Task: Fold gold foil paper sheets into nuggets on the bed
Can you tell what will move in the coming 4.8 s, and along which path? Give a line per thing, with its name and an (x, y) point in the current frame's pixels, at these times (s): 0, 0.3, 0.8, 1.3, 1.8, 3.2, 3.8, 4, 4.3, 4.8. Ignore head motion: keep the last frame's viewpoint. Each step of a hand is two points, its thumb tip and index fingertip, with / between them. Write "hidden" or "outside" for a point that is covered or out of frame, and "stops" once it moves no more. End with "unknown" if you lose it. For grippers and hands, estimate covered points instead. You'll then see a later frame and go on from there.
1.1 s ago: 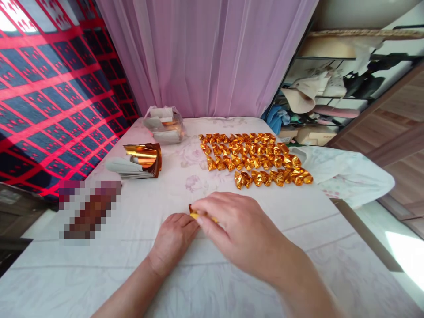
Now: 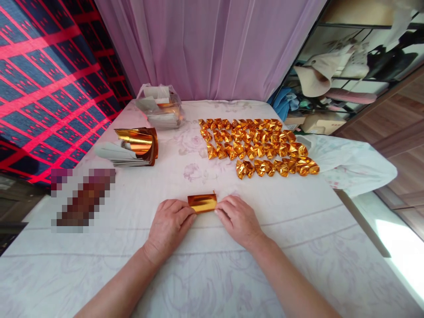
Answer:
left hand: (194, 213)/(194, 214) (192, 211)/(192, 213) (191, 208)/(190, 211) (191, 206)/(188, 212) (190, 207)/(192, 203) (217, 240)/(212, 214) (216, 239)/(212, 215) stops

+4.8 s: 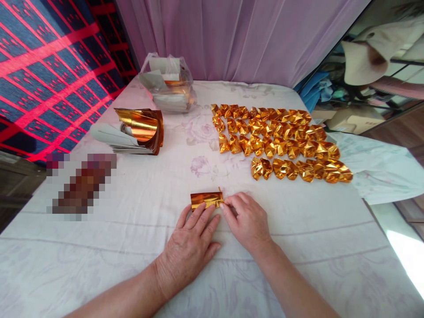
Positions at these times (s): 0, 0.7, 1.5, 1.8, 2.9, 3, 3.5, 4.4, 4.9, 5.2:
right hand: (224, 202)/(226, 208) (224, 203)/(225, 208) (224, 203)/(225, 205) (224, 203)/(223, 205) (221, 205)/(220, 203) (221, 205)/(221, 203) (225, 203)/(220, 202) (221, 203)/(214, 203) stops

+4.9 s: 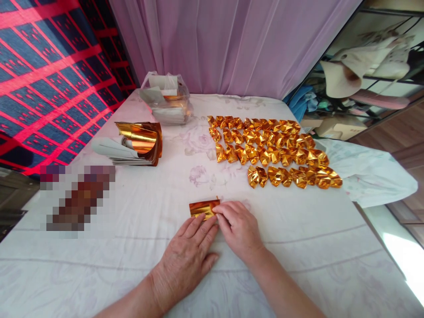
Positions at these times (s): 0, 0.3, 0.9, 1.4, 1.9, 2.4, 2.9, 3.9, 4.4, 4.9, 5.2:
left hand: (219, 254)/(219, 225) (219, 253)/(218, 226) (214, 252)/(213, 226) (206, 251)/(204, 227) (201, 243)/(198, 229) (199, 237)/(201, 224) (201, 236)/(202, 223) (208, 242)/(206, 220) (203, 238)/(201, 223) (200, 235)/(198, 223) (200, 235)/(199, 223)
right hand: (221, 212)/(213, 212) (222, 212)/(212, 211) (221, 212)/(213, 212) (221, 212)/(213, 212) (221, 212)/(213, 212) (211, 215)/(214, 214) (212, 214)/(214, 214) (224, 213)/(214, 212) (225, 214)/(214, 213) (225, 213)/(214, 213) (208, 215)/(215, 214)

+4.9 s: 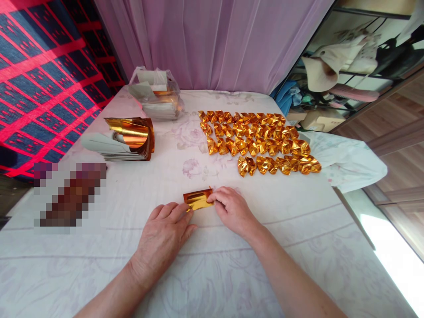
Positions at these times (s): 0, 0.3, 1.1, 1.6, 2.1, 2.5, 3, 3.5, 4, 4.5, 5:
gold foil paper sheet: (198, 200) (198, 200) (199, 201) (199, 201) (198, 201) (199, 203) (202, 204) (205, 207) (204, 203) stops
left hand: (194, 222)/(192, 212) (194, 222)/(193, 212) (195, 223)/(196, 212) (188, 225)/(192, 216) (181, 208)/(180, 200) (183, 205)/(186, 202) (184, 206)/(187, 207) (185, 211)/(187, 198) (186, 215)/(189, 211) (198, 226)/(199, 202) (200, 229)/(198, 201)
right hand: (217, 202)/(207, 203) (201, 204)/(208, 203) (216, 203)/(208, 204) (220, 202)/(208, 204) (220, 204)/(209, 205) (221, 203)/(213, 206) (217, 206)/(211, 195) (218, 205)/(211, 205) (216, 203)/(211, 191) (218, 199)/(213, 183) (219, 195)/(217, 185)

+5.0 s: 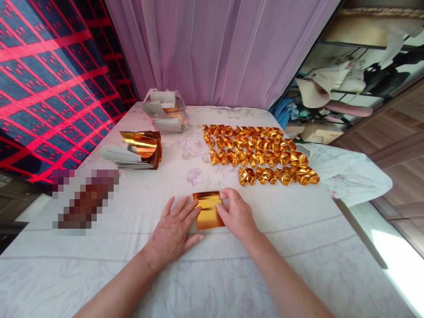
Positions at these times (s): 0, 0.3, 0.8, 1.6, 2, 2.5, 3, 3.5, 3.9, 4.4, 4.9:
gold foil paper sheet: (209, 210) (208, 211) (207, 208) (208, 207) (208, 205) stops
left hand: (203, 236)/(201, 209) (202, 233)/(201, 209) (201, 230)/(200, 209) (200, 229)/(202, 209) (206, 224)/(204, 211) (197, 214)/(201, 199) (216, 236)/(217, 216) (218, 236)/(214, 215) (215, 237)/(215, 215) stops
right hand: (221, 203)/(220, 193) (220, 202)/(214, 201) (217, 208)/(211, 207) (218, 224)/(212, 216) (220, 218)/(214, 217) (218, 207)/(220, 214) (218, 204)/(220, 212) (218, 203)/(220, 209) (218, 203)/(220, 209) stops

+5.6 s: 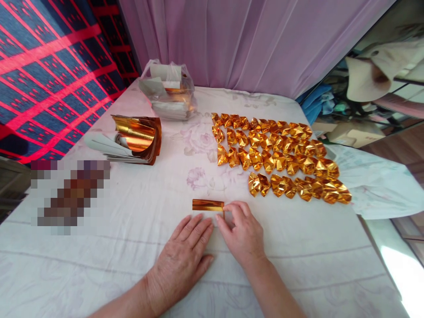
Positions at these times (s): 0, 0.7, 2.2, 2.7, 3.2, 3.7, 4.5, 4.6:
left hand: (211, 252)/(214, 227) (210, 252)/(214, 226) (212, 252)/(216, 228) (212, 252)/(217, 228) (213, 254)/(217, 228) (211, 255)/(215, 229) (200, 250)/(205, 227) (198, 250)/(203, 227)
right hand: (221, 214)/(223, 209) (221, 213)/(222, 214) (227, 221)/(221, 219) (222, 215)/(219, 215) (223, 219)/(219, 221) stops

